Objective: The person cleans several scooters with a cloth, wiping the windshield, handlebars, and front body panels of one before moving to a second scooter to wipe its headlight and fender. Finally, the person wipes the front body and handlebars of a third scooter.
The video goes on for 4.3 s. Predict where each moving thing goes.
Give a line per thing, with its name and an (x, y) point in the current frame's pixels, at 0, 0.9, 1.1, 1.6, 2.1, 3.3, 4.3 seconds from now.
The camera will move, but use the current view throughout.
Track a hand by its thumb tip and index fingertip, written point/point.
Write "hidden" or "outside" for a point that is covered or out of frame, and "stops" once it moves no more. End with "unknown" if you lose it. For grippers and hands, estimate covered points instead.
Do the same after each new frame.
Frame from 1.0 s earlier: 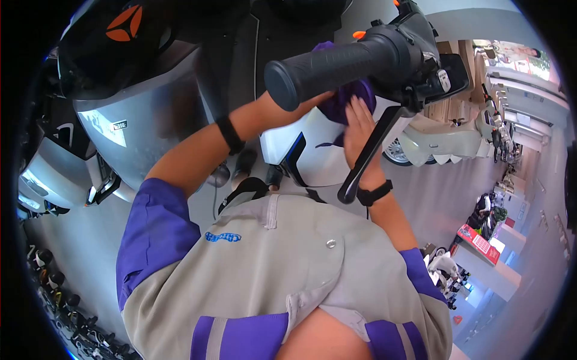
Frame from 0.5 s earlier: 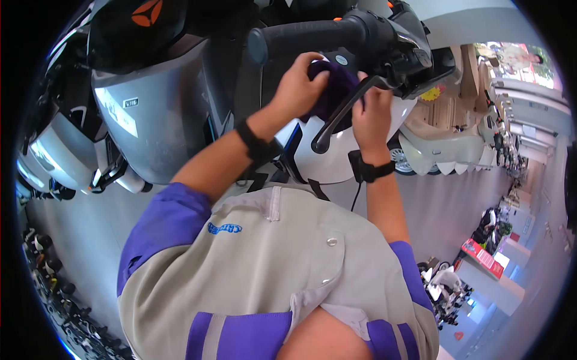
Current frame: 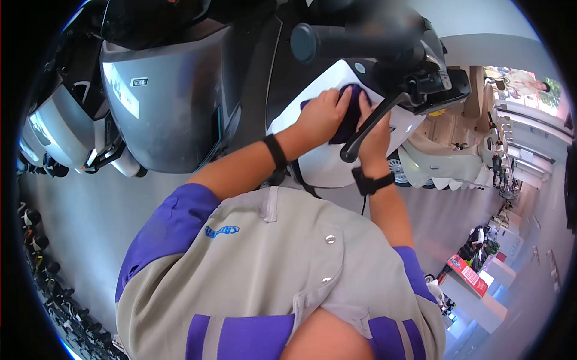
purple cleaning cloth: (347, 113) (341, 113) (342, 109) (343, 112) (344, 116) (356, 67) (401, 133)
left hand: (340, 110)/(349, 88) (338, 104)/(346, 86) (334, 92)/(343, 74) (335, 110)/(339, 85) (337, 118)/(343, 92) (337, 86)/(341, 70) (382, 145)/(398, 135)
right hand: (362, 111)/(360, 92) (352, 104)/(357, 84) (354, 97)/(355, 74) (352, 104)/(355, 83) (355, 111)/(358, 88) (342, 75)/(345, 59) (409, 145)/(420, 132)

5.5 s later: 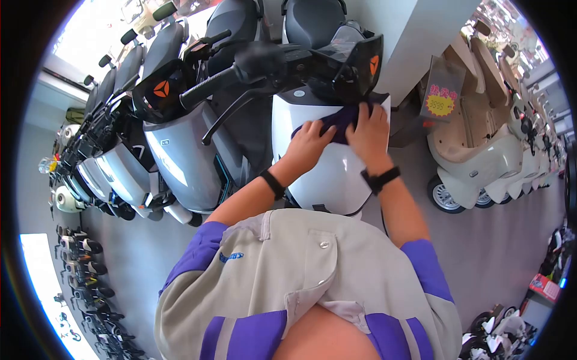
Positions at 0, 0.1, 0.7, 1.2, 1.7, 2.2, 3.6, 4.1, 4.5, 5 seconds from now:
purple cleaning cloth: (340, 121) (329, 125) (265, 98) (328, 130) (350, 118) (336, 129) (359, 164) (313, 147) (277, 151) (158, 164)
left hand: (319, 142)/(334, 128) (300, 144)/(314, 131) (263, 110)/(264, 98) (310, 144)/(326, 132) (323, 129)/(337, 118) (316, 143)/(328, 130) (341, 185)/(349, 179) (303, 180)/(306, 169) (264, 170)/(264, 167) (140, 160)/(143, 154)
right hand: (354, 121)/(361, 104) (334, 131)/(344, 109) (280, 103)/(277, 93) (331, 139)/(335, 127) (350, 114)/(364, 109) (336, 124)/(341, 117) (370, 174)/(377, 157) (315, 153)/(311, 145) (284, 157)/(278, 150) (174, 159)/(169, 137)

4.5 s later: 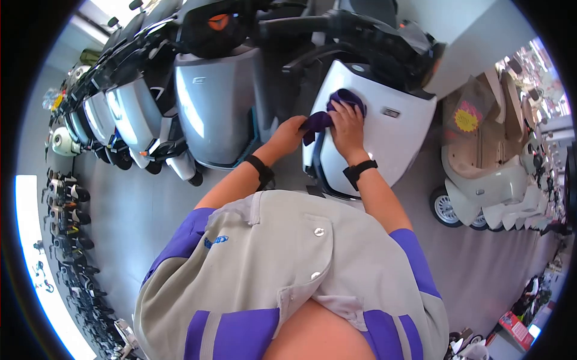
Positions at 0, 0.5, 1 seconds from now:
purple cleaning cloth: (328, 114) (191, 97) (206, 90)
left hand: (309, 130)/(309, 127) (169, 89)/(174, 85) (201, 100)/(199, 86)
right hand: (333, 123)/(330, 114) (213, 94)/(218, 68) (219, 95)/(217, 77)

